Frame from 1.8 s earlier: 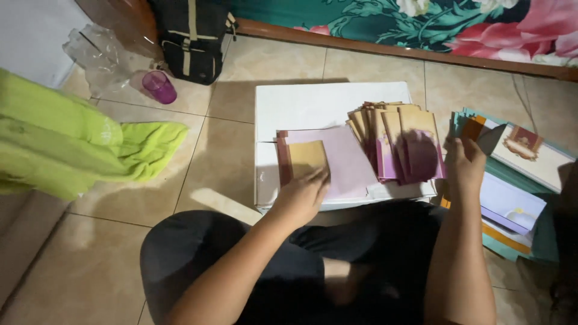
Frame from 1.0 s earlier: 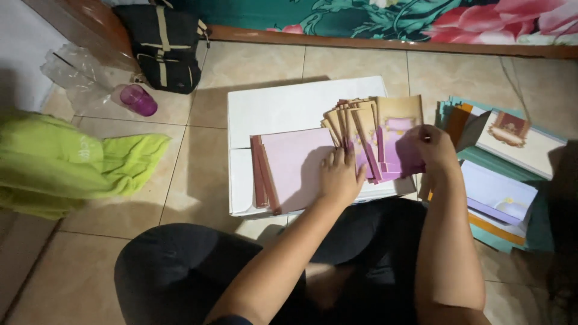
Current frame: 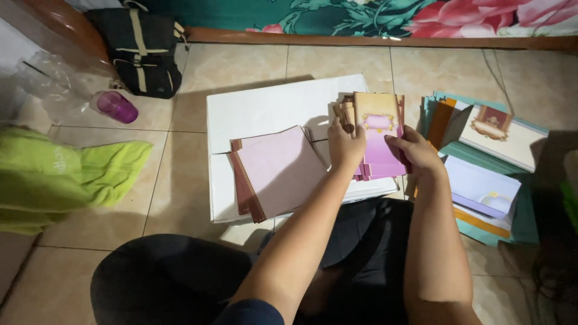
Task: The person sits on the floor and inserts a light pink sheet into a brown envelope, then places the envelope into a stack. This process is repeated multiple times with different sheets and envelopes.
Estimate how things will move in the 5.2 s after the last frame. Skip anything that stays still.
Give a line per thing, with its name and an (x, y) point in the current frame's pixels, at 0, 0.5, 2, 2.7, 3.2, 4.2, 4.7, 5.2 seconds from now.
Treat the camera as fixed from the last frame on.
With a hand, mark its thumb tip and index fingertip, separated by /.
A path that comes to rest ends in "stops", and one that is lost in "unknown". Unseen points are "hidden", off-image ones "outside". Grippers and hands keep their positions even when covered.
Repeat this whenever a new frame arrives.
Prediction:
bundle of folded gold and pink cards: (373, 135) (378, 136) (305, 144) (296, 146) (304, 146) stops
left hand: (362, 123)/(336, 113) (373, 126)/(341, 119) (288, 160)/(269, 133) (296, 167)/(276, 134) (285, 160)/(276, 137) (283, 157)/(268, 137) (284, 156)/(271, 136) (287, 164)/(273, 131)
right hand: (387, 137)/(387, 132) (393, 139)/(393, 130) (316, 158)/(319, 132) (289, 167)/(284, 127) (302, 156)/(305, 127) (301, 162)/(296, 155) (307, 160)/(305, 149) (325, 150)/(314, 138)

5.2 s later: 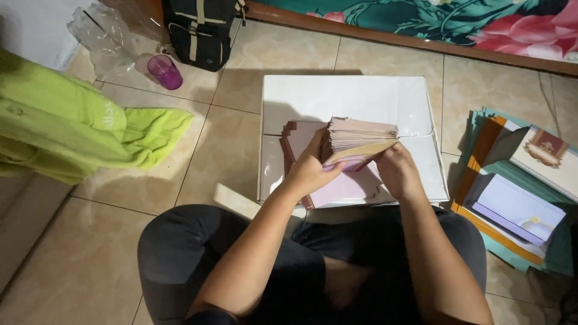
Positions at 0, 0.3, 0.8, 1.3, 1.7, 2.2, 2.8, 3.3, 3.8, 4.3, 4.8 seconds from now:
bundle of folded gold and pink cards: (359, 144) (360, 145) (359, 146) (354, 142) (351, 139) (453, 127) (525, 155) (556, 163) (539, 176) stops
stack of light pink sheets: (329, 165) (329, 165) (329, 165) (329, 165) (329, 165) (329, 165) (329, 165) (329, 165) (329, 165) (390, 169) (375, 164)
gold and pink invitation card: hidden hidden hidden hidden hidden hidden hidden hidden hidden (389, 170) (377, 164)
left hand: (345, 163)/(335, 127) (344, 162)/(336, 126) (344, 163)/(336, 128) (345, 157)/(337, 131) (343, 153)/(334, 127) (430, 154)/(414, 133) (510, 169)/(494, 147) (536, 180)/(524, 149) (505, 250)/(527, 243) (368, 168)/(349, 136) (357, 168)/(351, 138)
right hand: (383, 154)/(372, 140) (385, 147)/(378, 143) (383, 146)/(373, 138) (353, 165)/(361, 141) (351, 156)/(360, 130) (451, 156)/(469, 134) (514, 176)/(520, 176) (550, 184)/(564, 186) (563, 197)/(570, 194) (418, 175)/(435, 168) (399, 177)/(416, 163)

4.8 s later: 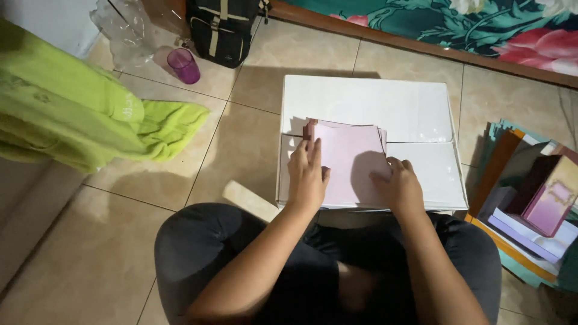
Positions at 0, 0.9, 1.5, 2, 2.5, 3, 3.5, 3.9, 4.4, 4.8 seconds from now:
stack of light pink sheets: (345, 164) (312, 159) (312, 159) (312, 159) (305, 164) (292, 173) (278, 174) stops
gold and pink invitation card: (347, 164) (275, 174) (281, 174) (378, 122) (376, 133) stops
gold and pink invitation card: hidden hidden hidden (313, 159) (308, 163) (300, 171) (301, 166) (295, 169) (288, 179) (287, 178)
left hand: (328, 170)/(317, 140) (295, 178)/(293, 153) (297, 204)/(300, 181) (326, 186)/(314, 150) (289, 168)/(261, 146) (284, 179)/(253, 144) (316, 193)/(306, 193) (305, 187)/(304, 184) (298, 175)/(291, 154) (311, 207)/(294, 167)
right hand: (373, 176)/(390, 159) (313, 185)/(307, 165) (326, 192)/(324, 175) (401, 144)/(400, 134) (341, 159)/(353, 143) (333, 168)/(341, 149) (351, 153)/(349, 150) (340, 155)/(316, 155) (299, 173)/(293, 148) (326, 210)/(319, 192)

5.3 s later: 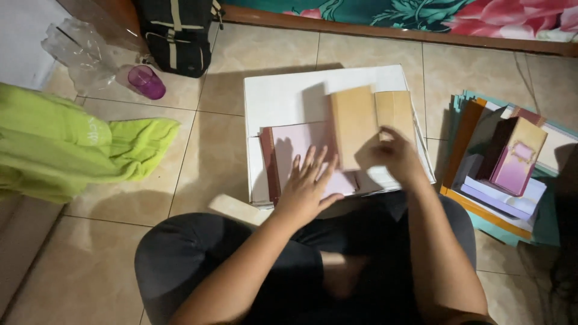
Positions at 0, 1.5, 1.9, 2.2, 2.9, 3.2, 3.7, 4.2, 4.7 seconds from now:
gold and pink invitation card: (353, 127) (389, 126) (389, 126) (389, 126) (389, 126) hidden hidden hidden hidden
gold and pink invitation card: (307, 162) (295, 160) (294, 164) (292, 164) (325, 154) (396, 126) (388, 126) stops
gold and pink invitation card: hidden hidden hidden hidden hidden (317, 160) (312, 161) (320, 159) (292, 165)
left hand: (342, 195)/(335, 157) (289, 151)/(278, 127) (303, 166)/(302, 147) (303, 165)/(299, 144) (353, 204)/(341, 168) (323, 182)/(316, 155) (325, 183)/(319, 156) (321, 185)/(305, 165) (306, 170)/(300, 147)
right hand: (381, 151)/(379, 123) (315, 192)/(315, 171) (307, 159)/(305, 135) (321, 199)/(313, 173) (346, 163)/(343, 152) (411, 135)/(421, 126) (341, 163)/(350, 146) (352, 157)/(351, 147) (319, 184)/(312, 163)

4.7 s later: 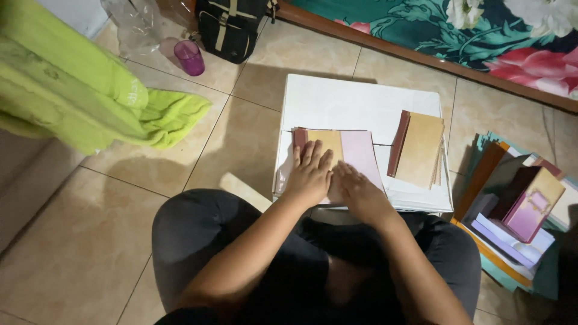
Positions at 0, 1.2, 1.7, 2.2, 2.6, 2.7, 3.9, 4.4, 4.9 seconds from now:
gold and pink invitation card: (320, 166) (382, 154) (419, 154) (419, 154) (419, 154) (419, 154) hidden hidden hidden
gold and pink invitation card: hidden (344, 164) (344, 164) (330, 163) (323, 169) (322, 169) (427, 147) (423, 151) (423, 151)
gold and pink invitation card: hidden hidden hidden hidden hidden hidden (343, 165) (337, 166) (323, 167)
left hand: (331, 173)/(329, 150) (369, 201)/(359, 159) (355, 194)/(339, 160) (332, 161)/(315, 134) (329, 173)/(326, 151) (328, 174)/(325, 152) (351, 193)/(346, 165) (341, 175)/(339, 162) (328, 171)/(328, 150)
right hand: (343, 189)/(339, 168) (396, 164)/(396, 161) (378, 178)/(381, 169) (340, 194)/(343, 176) (331, 158)/(336, 135) (329, 163)/(336, 139) (396, 163)/(410, 154) (361, 173)/(353, 165) (333, 164)/(338, 142)

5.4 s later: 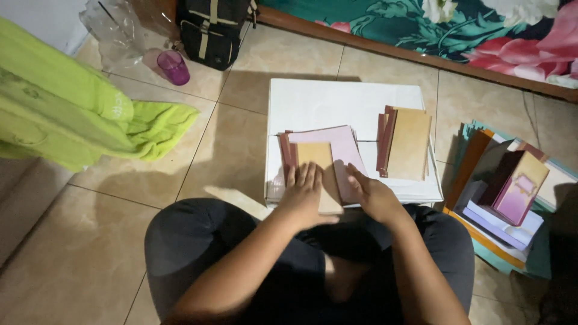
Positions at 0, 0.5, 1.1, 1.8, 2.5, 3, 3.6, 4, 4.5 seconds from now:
gold and pink invitation card: (314, 176) (397, 134) (408, 142) (408, 142) (408, 142) (408, 142) hidden hidden hidden
gold and pink invitation card: hidden (331, 165) (328, 167) (316, 162) (313, 167) (328, 166) (411, 144) (398, 147) (398, 147)
gold and pink invitation card: hidden hidden hidden hidden hidden hidden (332, 166) (328, 167) (317, 161)
left hand: (333, 219)/(317, 169) (350, 185)/(339, 154) (336, 198)/(329, 165) (321, 164)/(312, 146) (314, 169)/(313, 145) (341, 196)/(335, 166) (339, 194)/(334, 162) (331, 194)/(323, 157) (320, 170)/(323, 157)
right hand: (349, 179)/(348, 164) (413, 158)/(417, 146) (355, 182)/(356, 168) (335, 187)/(333, 173) (347, 199)/(334, 181) (356, 183)/(352, 173) (382, 171)/(394, 162) (351, 177)/(362, 157) (335, 187)/(335, 176)

